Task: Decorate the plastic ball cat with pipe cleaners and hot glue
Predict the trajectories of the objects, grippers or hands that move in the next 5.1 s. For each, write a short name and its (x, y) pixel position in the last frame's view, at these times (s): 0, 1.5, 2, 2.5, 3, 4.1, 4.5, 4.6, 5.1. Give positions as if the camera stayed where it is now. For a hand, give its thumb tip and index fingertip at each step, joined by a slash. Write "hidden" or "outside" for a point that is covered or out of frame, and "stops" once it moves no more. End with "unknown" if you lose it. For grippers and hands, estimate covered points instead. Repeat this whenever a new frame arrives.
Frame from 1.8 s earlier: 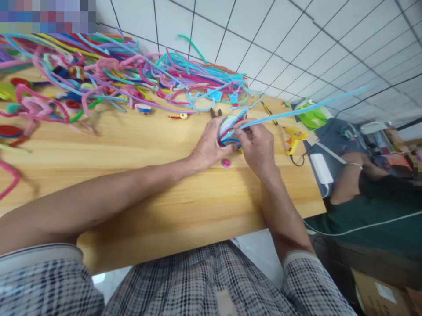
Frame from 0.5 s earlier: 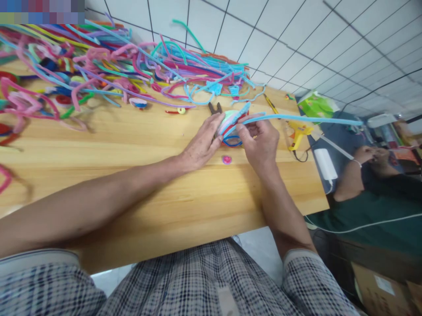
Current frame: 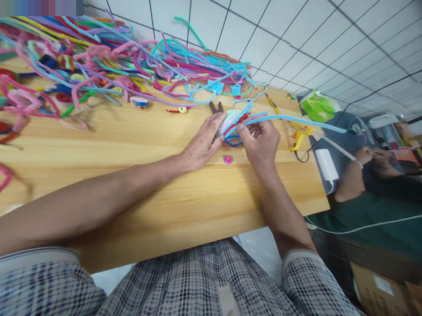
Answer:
long light blue pipe cleaner: (285, 118) (281, 121) (279, 122) (280, 122) (279, 113) (264, 112) (256, 120) (256, 120) (251, 120)
right hand: (238, 124)/(240, 123) (235, 124)/(240, 124) (236, 125)/(240, 124) (235, 124)/(240, 123) (237, 124)/(244, 127) (258, 118)/(256, 109) (255, 123)/(248, 122) (255, 124)/(247, 123) (251, 123)/(243, 123)

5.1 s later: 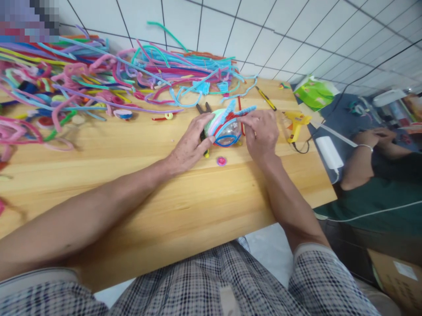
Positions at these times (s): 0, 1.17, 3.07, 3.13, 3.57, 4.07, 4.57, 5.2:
long light blue pipe cleaner: (241, 118) (233, 119) stops
right hand: (241, 121)/(234, 121) (231, 133)/(231, 119) (226, 135)/(227, 118) (226, 135)/(227, 118) (225, 137)/(226, 119) (228, 136)/(233, 116) (223, 137)/(229, 117) (223, 138)/(226, 116)

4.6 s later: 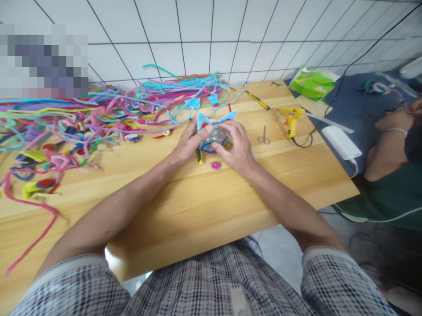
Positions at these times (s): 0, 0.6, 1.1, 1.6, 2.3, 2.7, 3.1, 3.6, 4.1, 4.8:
plastic ball cat wrapped in pipe cleaners: (213, 137) (212, 136) (212, 137) (211, 138) (213, 136) (212, 134) (212, 135) (208, 134) (200, 137) (196, 137)
long light blue pipe cleaner: (220, 124) (217, 124) (216, 123) (216, 125) (219, 124) (219, 124) (221, 124) (217, 125) (212, 131) (206, 139)
left hand: (213, 128)/(210, 125) (210, 134)/(211, 123) (215, 132)/(213, 125) (218, 133)/(213, 123) (215, 152)/(213, 125) (228, 146)/(211, 118) (223, 145)/(210, 118) (212, 145)/(202, 117) (210, 151)/(194, 120) (210, 154)/(195, 122)
right hand: (212, 144)/(214, 125) (213, 145)/(212, 125) (211, 145)/(211, 125) (211, 146)/(210, 127) (213, 143)/(212, 123) (223, 136)/(220, 120) (225, 131)/(221, 126) (223, 135)/(214, 127) (218, 144)/(207, 131) (216, 150)/(202, 141)

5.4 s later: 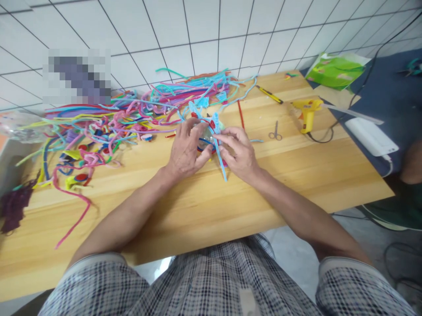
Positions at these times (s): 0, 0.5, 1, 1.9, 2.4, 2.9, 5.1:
plastic ball cat wrapped in pipe cleaners: (205, 133) (203, 136) (202, 133) (201, 132) (196, 137) stops
long light blue pipe cleaner: (216, 145) (214, 147) (211, 145) (210, 140) (206, 144) (207, 147) (209, 142)
left hand: (214, 148)/(210, 125) (215, 148)/(204, 124) (209, 140)/(198, 121) (211, 141)/(196, 122) (201, 143)/(189, 123) (203, 143)/(198, 127) (206, 144)/(203, 129)
right hand: (221, 146)/(209, 137) (219, 147)/(205, 137) (214, 150)/(208, 131) (201, 152)/(207, 124) (202, 152)/(205, 131) (211, 152)/(208, 153) (212, 153)/(208, 155)

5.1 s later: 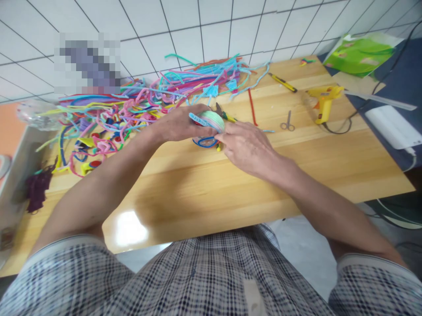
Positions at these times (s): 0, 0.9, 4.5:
plastic ball cat wrapped in pipe cleaners: (208, 127) (213, 116) (210, 112)
long light blue pipe cleaner: (219, 131) (241, 69) (228, 87)
pliers with yellow and green handles: (223, 114) (223, 114) (263, 105)
left hand: (216, 133)/(212, 118) (212, 98)/(209, 113) (207, 112)/(206, 102)
right hand: (222, 142)/(218, 144) (249, 119)/(249, 113) (234, 129)/(250, 118)

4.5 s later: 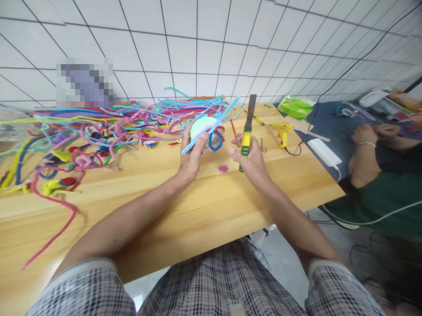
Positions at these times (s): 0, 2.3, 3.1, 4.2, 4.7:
long light blue pipe cleaner: (222, 117) (237, 139) hidden (244, 152) (243, 144)
pliers with yellow and green handles: (247, 132) (258, 143) (262, 150) (248, 146) (233, 143)
left hand: (207, 133)/(203, 126) (222, 145)/(197, 114) unknown
right hand: (227, 147)/(237, 140) (253, 161)/(250, 158) (252, 173)/(250, 167) (247, 155)/(256, 132) (243, 147)/(249, 123)

